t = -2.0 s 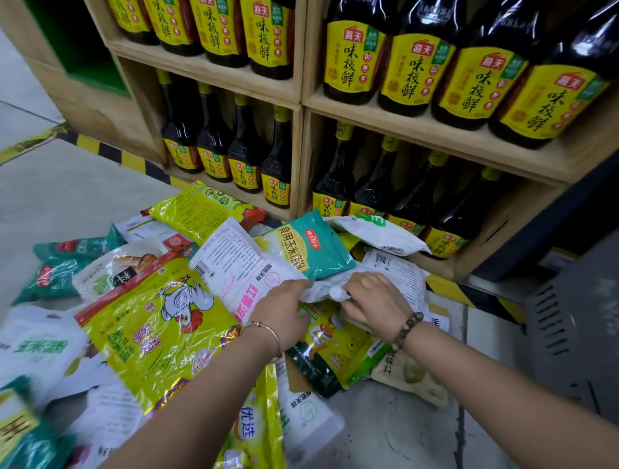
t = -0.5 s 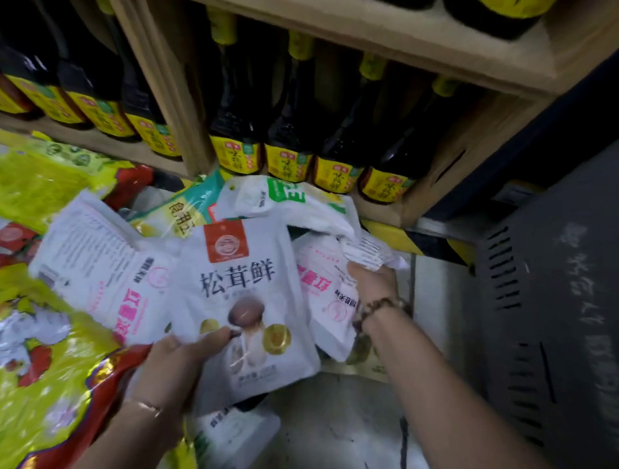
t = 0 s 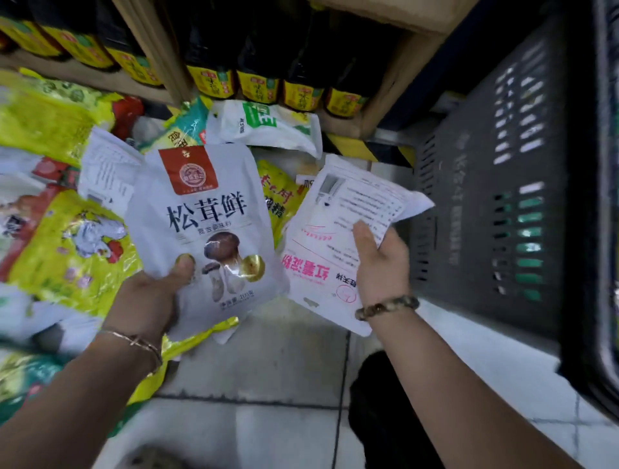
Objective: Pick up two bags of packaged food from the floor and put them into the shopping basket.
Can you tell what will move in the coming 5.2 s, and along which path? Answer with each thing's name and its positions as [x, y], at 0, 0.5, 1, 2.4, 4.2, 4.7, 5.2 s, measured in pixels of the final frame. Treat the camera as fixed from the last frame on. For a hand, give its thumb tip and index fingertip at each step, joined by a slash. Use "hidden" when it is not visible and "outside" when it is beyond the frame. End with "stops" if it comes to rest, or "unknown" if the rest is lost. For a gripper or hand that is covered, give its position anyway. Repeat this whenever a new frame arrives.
white matsutake seasoning bag with red label: [208, 237] [312, 271] [601, 253] [497, 265] hidden hidden hidden
white and pink sweet potato starch bag: [343, 242] outside outside outside hidden hidden hidden
yellow spouted chicken essence pouch: [279, 198] [279, 198] [279, 198] [279, 198] [279, 198] [264, 214] [273, 228]
left hand: [187, 251]/[190, 253] [358, 357]/[361, 344] outside [593, 302]/[594, 213] [228, 231]/[215, 212] [223, 243]/[207, 227] [269, 239]/[264, 230]
right hand: [357, 224]/[355, 209] outside outside [594, 320]/outside unknown

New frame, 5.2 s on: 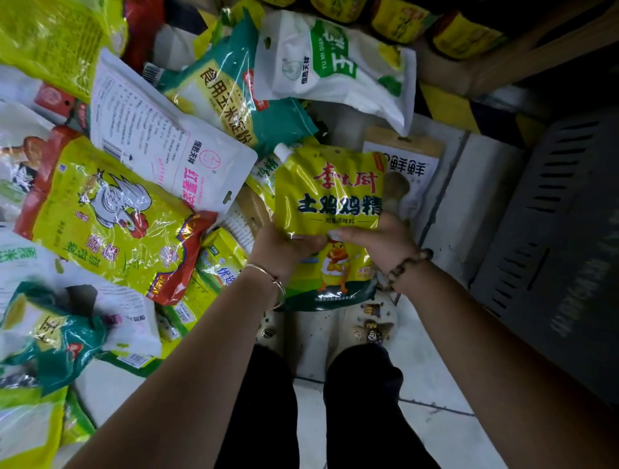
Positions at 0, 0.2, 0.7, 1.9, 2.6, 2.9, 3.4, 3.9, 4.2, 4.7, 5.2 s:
yellow spouted chicken essence pouch: [327, 224] [314, 220] [304, 217] hidden outside outside outside outside outside outside hidden
tan and white mushroom seasoning pouches: [401, 179] [401, 179] [395, 192] hidden hidden outside outside outside outside outside outside
left hand: [321, 240]/[316, 226] [310, 232]/[307, 222] [298, 227]/[293, 213] unknown
right hand: [329, 230]/[340, 212] [386, 177]/[394, 191] [389, 189]/[407, 196] unknown

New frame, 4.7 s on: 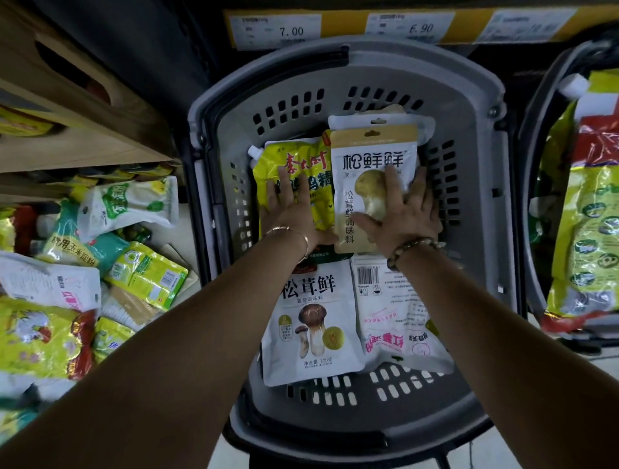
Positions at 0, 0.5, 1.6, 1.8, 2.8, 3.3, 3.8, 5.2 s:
yellow spouted chicken essence pouch: [295, 193] [294, 211] stops
green and yellow chicken essence pouch: [147, 275] [147, 275] [147, 275] [150, 273] [115, 318] [118, 339] [116, 339] [105, 380]
tan and gold seasoning pouch: [133, 302] [133, 302] [133, 302] [133, 302] [133, 302] [162, 275] [149, 285] [72, 357]
left hand: [338, 237]/[300, 170] [259, 262]/[247, 216] [99, 322]/[87, 307] [122, 311]/[117, 302] [111, 319]/[123, 312] [96, 350]/[102, 344] [95, 348]/[102, 345] [65, 370]/[61, 369]
right hand: [353, 215]/[390, 165] [315, 248]/[334, 191] [145, 287]/[160, 262] [155, 280]/[171, 249] [127, 353]/[133, 345] [164, 291]/[147, 258] [140, 281]/[148, 279] [130, 316]/[143, 308]

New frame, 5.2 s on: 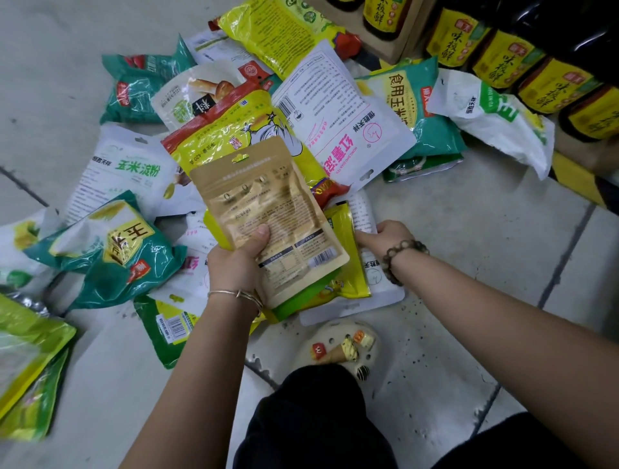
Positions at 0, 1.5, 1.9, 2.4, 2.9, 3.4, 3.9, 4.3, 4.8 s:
green and yellow chicken essence pouch: [285, 285] hidden hidden hidden outside outside outside outside outside
tan and gold seasoning pouch: [269, 220] hidden hidden hidden outside hidden hidden outside outside
white and green corn starch bag: [372, 266] hidden hidden hidden hidden outside outside hidden hidden

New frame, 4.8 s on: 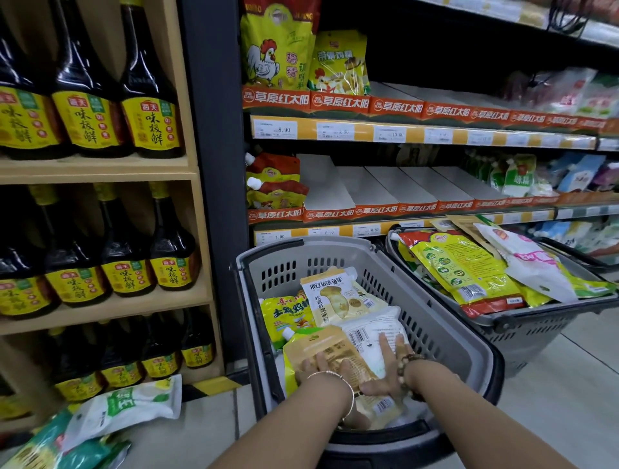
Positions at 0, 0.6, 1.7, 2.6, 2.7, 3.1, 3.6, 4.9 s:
green and yellow chicken essence pouch: [293, 363] [288, 403] stops
tan and gold seasoning pouch: [340, 375] [342, 397] stops
white and green corn starch bag: [382, 350] [390, 365] stops
white and green corn starch bag: [124, 408] [124, 408] [128, 403] [90, 436] outside outside outside outside
left hand: [362, 415]/[345, 356] [257, 324]/[260, 296] outside outside outside outside outside outside
right hand: [358, 392]/[380, 331] [287, 324]/[298, 289] [129, 427]/[127, 390] [86, 439]/[82, 427] outside/[44, 467] outside outside [84, 417]/[76, 407]

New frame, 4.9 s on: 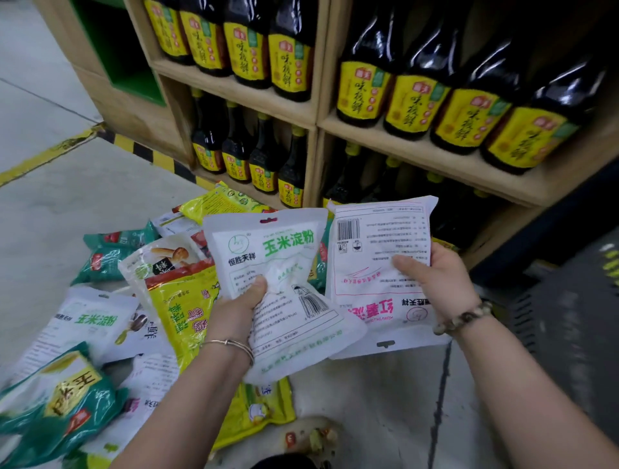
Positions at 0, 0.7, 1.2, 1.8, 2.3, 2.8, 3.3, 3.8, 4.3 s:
white and green corn starch bag: [276, 290] [579, 191] outside outside outside outside outside outside hidden
white and pink sweet potato starch bag: [382, 276] outside hidden outside outside outside outside outside hidden
left hand: [264, 278]/[265, 280] [543, 140]/[551, 148] outside outside outside outside outside outside [271, 282]/[276, 226]
right hand: [392, 255]/[393, 242] outside unknown

